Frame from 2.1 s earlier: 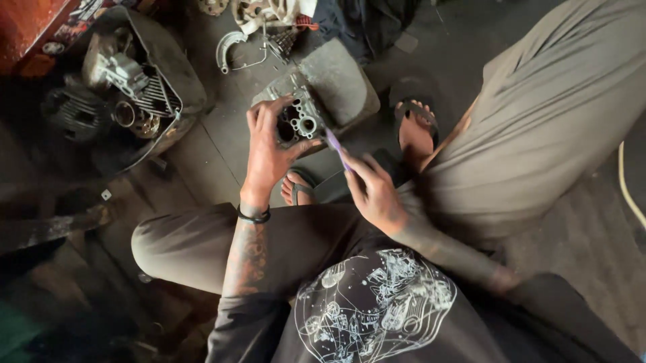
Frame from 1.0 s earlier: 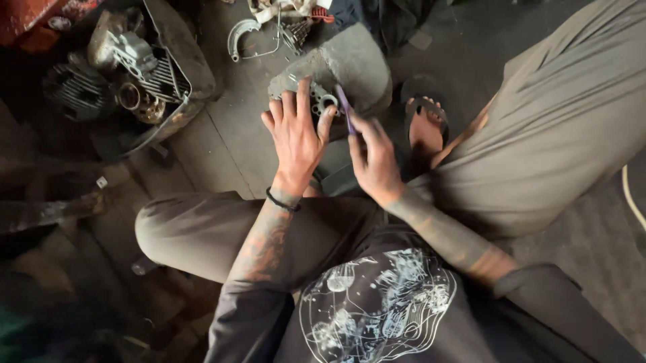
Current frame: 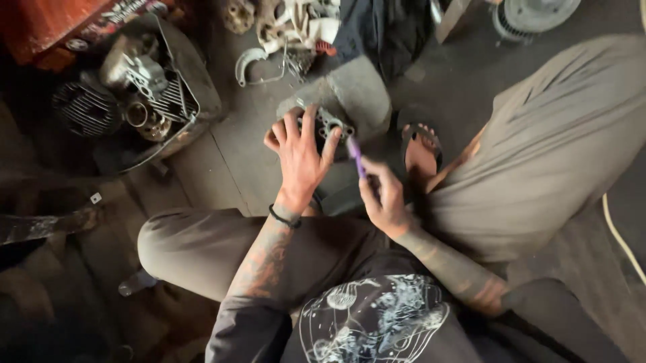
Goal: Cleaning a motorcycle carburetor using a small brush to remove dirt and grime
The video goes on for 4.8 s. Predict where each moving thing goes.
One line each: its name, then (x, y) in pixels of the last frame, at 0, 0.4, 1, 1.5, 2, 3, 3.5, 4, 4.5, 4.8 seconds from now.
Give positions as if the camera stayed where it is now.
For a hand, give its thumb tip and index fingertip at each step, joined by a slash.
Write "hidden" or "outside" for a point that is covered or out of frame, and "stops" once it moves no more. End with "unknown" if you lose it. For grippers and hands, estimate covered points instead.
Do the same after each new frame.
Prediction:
purple toothbrush: (359, 164) (374, 153) (359, 154) (372, 132) (352, 152) (366, 139) (350, 122) (365, 136) (358, 128) (358, 135)
small metal carburetor body: (323, 127) (326, 126) (325, 117) (327, 114) (325, 111) (326, 115) (323, 112) (321, 113) stops
left hand: (345, 131)/(317, 104) (346, 125)/(317, 105) (346, 117)/(309, 110) (347, 110)/(310, 106) (342, 106)/(309, 103) (311, 103)/(309, 102) (308, 100)/(306, 92) (308, 97)/(304, 96) (309, 100)/(306, 99) (305, 101)/(302, 101)
right hand: (361, 179)/(360, 162) (373, 166)/(374, 148) (359, 173)/(362, 147) (366, 159)/(378, 126) (352, 185)/(358, 153) (367, 166)/(369, 133) (362, 149)/(355, 124) (378, 160)/(369, 138) (372, 155)/(362, 133) (370, 161)/(361, 138)

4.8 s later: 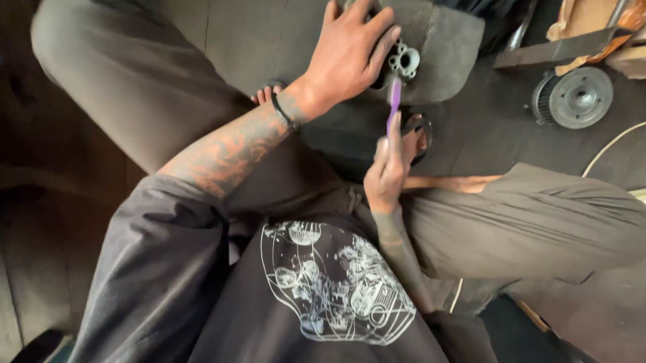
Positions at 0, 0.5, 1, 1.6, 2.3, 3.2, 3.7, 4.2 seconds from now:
purple toothbrush: (393, 112) (374, 132) (400, 111) (400, 105) (395, 108) (425, 116) (437, 102) (416, 112)
left hand: (397, 33)/(390, 30) (396, 36)/(391, 31) (402, 34)/(390, 36) (389, 32)/(381, 25) (389, 40)/(382, 29) (392, 46)/(383, 35) (393, 61)/(389, 41) (380, 102)/(396, 39)
right hand: (381, 145)/(394, 118) (368, 164)/(376, 138) (390, 148)/(402, 120) (387, 149)/(399, 118) (383, 149)/(396, 117) (410, 150)/(429, 119) (424, 143)/(439, 111) (414, 154)/(420, 118)

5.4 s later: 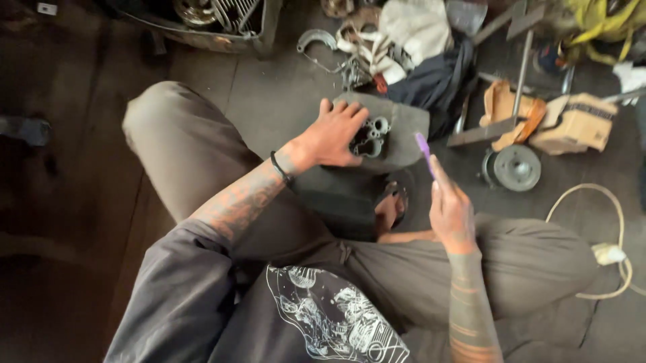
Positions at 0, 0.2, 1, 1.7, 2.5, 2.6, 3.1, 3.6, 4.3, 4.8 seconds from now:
purple toothbrush: (428, 157) (395, 162) (418, 131) (402, 143) (409, 130) (404, 132) (397, 133) (403, 129) (403, 134) (401, 135)
small metal carburetor body: (368, 135) (367, 138) (371, 138) (371, 141) (364, 122) stops
left hand: (359, 164)/(361, 119) (355, 163)/(360, 122) (371, 159)/(380, 124) (374, 156)/(377, 129) (371, 147)/(374, 102) (370, 144)/(374, 96) (362, 146)/(370, 97) (365, 143)/(370, 97) (368, 145)/(374, 98) (369, 144)/(376, 98)
right hand: (438, 187)/(431, 160) (410, 181)/(401, 166) (405, 133)/(413, 130) (389, 144)/(402, 137) (391, 133)/(408, 130) (391, 133)/(402, 131) (391, 133)/(404, 130) (404, 129)/(417, 129) (394, 136)/(407, 134) (388, 137)/(404, 134)

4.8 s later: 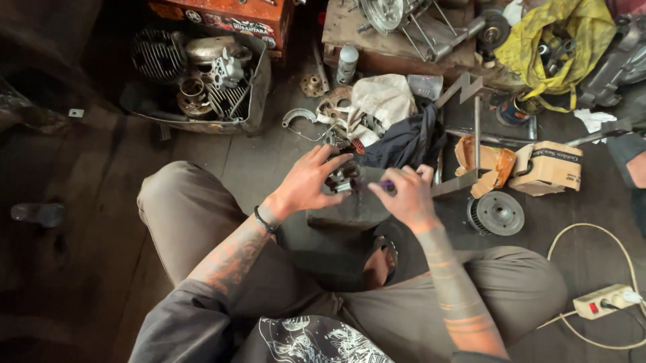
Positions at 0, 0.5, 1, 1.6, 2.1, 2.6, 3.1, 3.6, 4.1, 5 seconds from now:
purple toothbrush: (382, 186) (384, 185) (384, 180) (380, 182) (380, 178) (381, 174) (384, 170) (383, 172) (379, 175) (386, 176)
right hand: (369, 188)/(384, 184) (375, 186)/(389, 182) (383, 180)/(397, 179) (367, 186)/(383, 181) (373, 180)/(388, 179) (380, 175)/(393, 174) (385, 173)/(397, 169) (382, 175)/(397, 172) stops

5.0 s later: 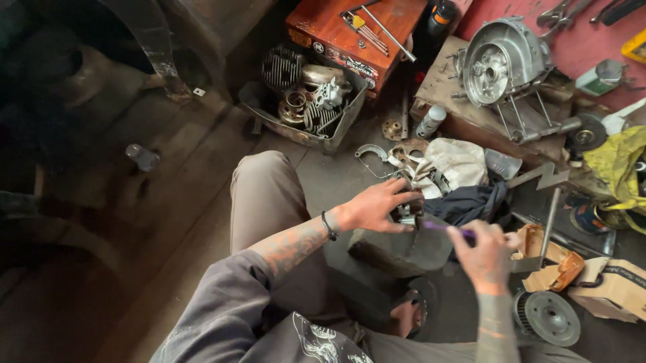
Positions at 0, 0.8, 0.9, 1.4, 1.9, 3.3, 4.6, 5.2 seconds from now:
right hand: (449, 232)/(463, 234) (445, 234)/(456, 235) (433, 235)/(445, 236) (430, 232)/(443, 232) (430, 232)/(443, 231) (448, 228)/(461, 230) (447, 221)/(459, 225) (451, 223)/(463, 227)

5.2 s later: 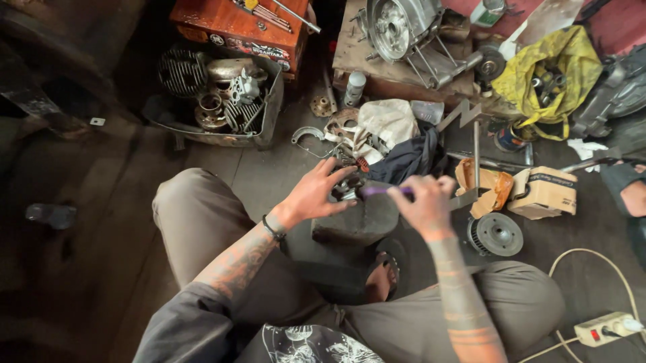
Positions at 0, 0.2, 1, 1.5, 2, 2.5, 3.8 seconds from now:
right hand: (391, 190)/(403, 191) (392, 190)/(402, 189) (393, 190)/(406, 187) (389, 191)/(400, 189) (383, 192)/(394, 191) (379, 197)/(390, 194) (379, 202)/(392, 201)

